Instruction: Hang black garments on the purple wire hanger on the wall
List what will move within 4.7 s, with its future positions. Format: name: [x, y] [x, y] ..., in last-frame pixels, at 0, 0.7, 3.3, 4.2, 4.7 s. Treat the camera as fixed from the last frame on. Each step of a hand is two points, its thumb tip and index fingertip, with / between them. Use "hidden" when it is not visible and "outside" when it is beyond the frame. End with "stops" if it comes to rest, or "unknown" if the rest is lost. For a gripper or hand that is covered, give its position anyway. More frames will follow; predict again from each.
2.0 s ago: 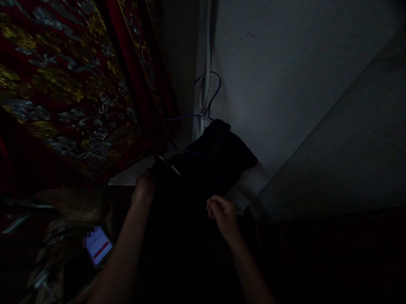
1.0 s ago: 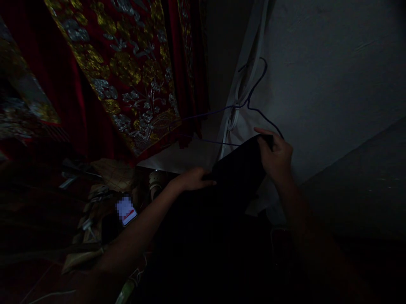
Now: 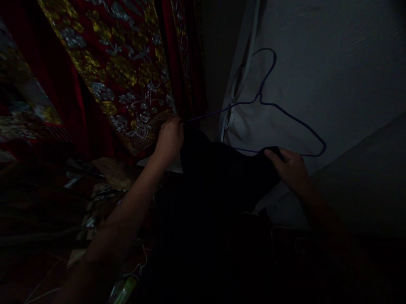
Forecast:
black short-sleeved garment: [206, 211] [201, 213] [215, 233] [183, 211] [216, 188]
purple wire hanger: [257, 118] [246, 121] [214, 144] [157, 167] [218, 109]
left hand: [180, 125]/[185, 127] [202, 120]/[215, 116] [231, 132]/[237, 135] [159, 164]/[166, 161] [199, 115]/[200, 101]
right hand: [265, 153]/[272, 163] [249, 171]/[252, 156] [245, 249]/[248, 210] [252, 144]/[245, 131] [313, 104]/[295, 106]

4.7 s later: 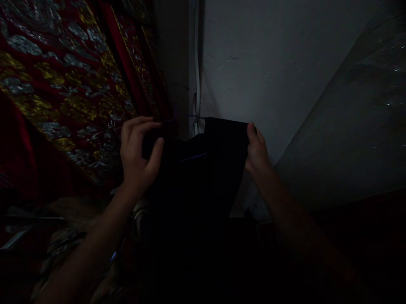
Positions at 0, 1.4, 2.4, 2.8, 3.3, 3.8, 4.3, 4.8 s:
black short-sleeved garment: [190, 203] [183, 204] [193, 203] [192, 207] [185, 209] [194, 225] [198, 245] [193, 232]
purple wire hanger: [181, 131] [193, 135] stops
left hand: [163, 140]/[161, 128] [195, 218]/[195, 204] [189, 204]/[191, 201] [187, 163]/[188, 153] [163, 142]/[165, 142] unknown
right hand: [249, 120]/[240, 122] [200, 211]/[201, 221] [195, 134]/[195, 149] [198, 144]/[193, 157] [193, 165]/[192, 175] [197, 192]/[200, 199] [204, 190]/[202, 194] [209, 155]/[207, 160]

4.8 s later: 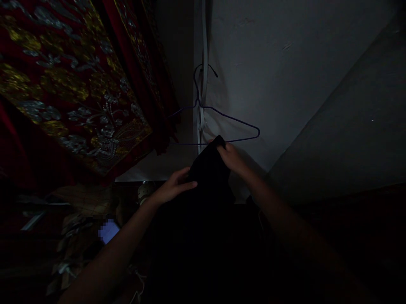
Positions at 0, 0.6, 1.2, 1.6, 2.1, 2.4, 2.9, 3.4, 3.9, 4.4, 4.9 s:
black short-sleeved garment: [200, 220] [197, 217] [191, 211] [203, 203] [208, 202] [205, 198] [204, 190] [203, 239] [200, 179] [202, 191] [198, 192]
purple wire hanger: [200, 118] [200, 118] [202, 121] [199, 119] [199, 118] [199, 118] [176, 113] [211, 171] [236, 95] [211, 115] [209, 117]
left hand: [197, 183]/[200, 172] [172, 183]/[169, 180] [166, 131]/[173, 121] [161, 127]/[170, 123] [169, 122]/[169, 110] [167, 119]/[167, 107] [162, 118]/[162, 124] [240, 153]/[245, 160] [158, 159]/[169, 154] [205, 183]/[211, 167] [205, 192]/[206, 190]
right hand: [216, 142]/[213, 147] [227, 142]/[232, 149] [224, 148]/[222, 151] [252, 127]/[252, 125] unknown

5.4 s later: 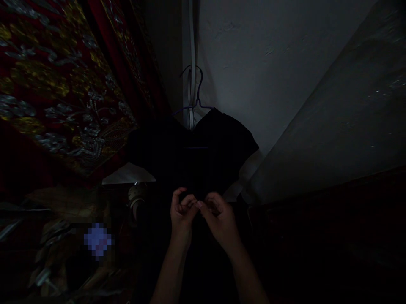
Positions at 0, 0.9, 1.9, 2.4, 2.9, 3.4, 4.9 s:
black short-sleeved garment: [193, 190] [191, 193] [191, 198] [192, 196] [175, 200] [194, 228] [185, 210]
left hand: [199, 202]/[185, 191] [197, 203]/[177, 186] [189, 137]/[194, 127] [191, 134]/[191, 137] [120, 142]/[118, 153] [198, 168]/[198, 173] [166, 129]/[170, 121]
right hand: [199, 202]/[203, 206] [196, 202]/[201, 210] [197, 127]/[197, 137] [196, 129]/[198, 139] [194, 172]/[195, 180] [189, 185]/[187, 174] [219, 151]/[220, 159]

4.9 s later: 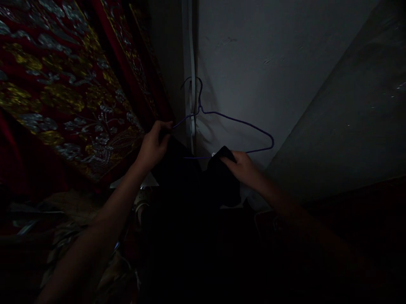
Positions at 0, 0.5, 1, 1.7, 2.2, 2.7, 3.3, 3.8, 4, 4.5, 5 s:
black short-sleeved garment: [187, 215] [206, 202] [200, 197] [179, 240] [169, 215] [189, 196] [200, 196] [198, 197] [198, 199] [196, 198] [193, 194]
purple wire hanger: [202, 125] [199, 122] [197, 124] [176, 163] [158, 153] [190, 116] [188, 125] stops
left hand: [169, 136]/[173, 129] [157, 127]/[158, 126] [152, 132]/[154, 131] [181, 153]/[183, 151] [156, 145]/[155, 149] [189, 175]/[194, 162] [196, 205]/[185, 189] [196, 213]/[197, 205] [200, 214]/[203, 205] [202, 209]/[207, 201] [195, 203]/[202, 204]

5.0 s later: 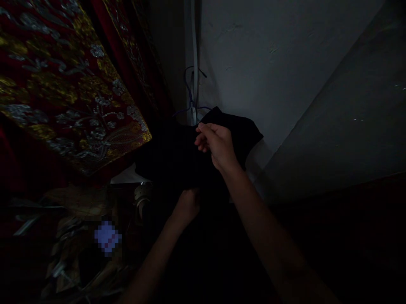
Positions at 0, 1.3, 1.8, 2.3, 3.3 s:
black short-sleeved garment: [193, 190] [180, 196] [186, 198] [193, 211] [200, 213]
left hand: [196, 198]/[202, 200] [136, 134]/[139, 137] [143, 142]/[145, 142] [165, 170]/[167, 170] [190, 189]/[186, 194]
right hand: [196, 118]/[196, 131] [207, 173]/[210, 180] [221, 173]/[222, 177] [202, 178]/[205, 184] [210, 137]/[213, 147]

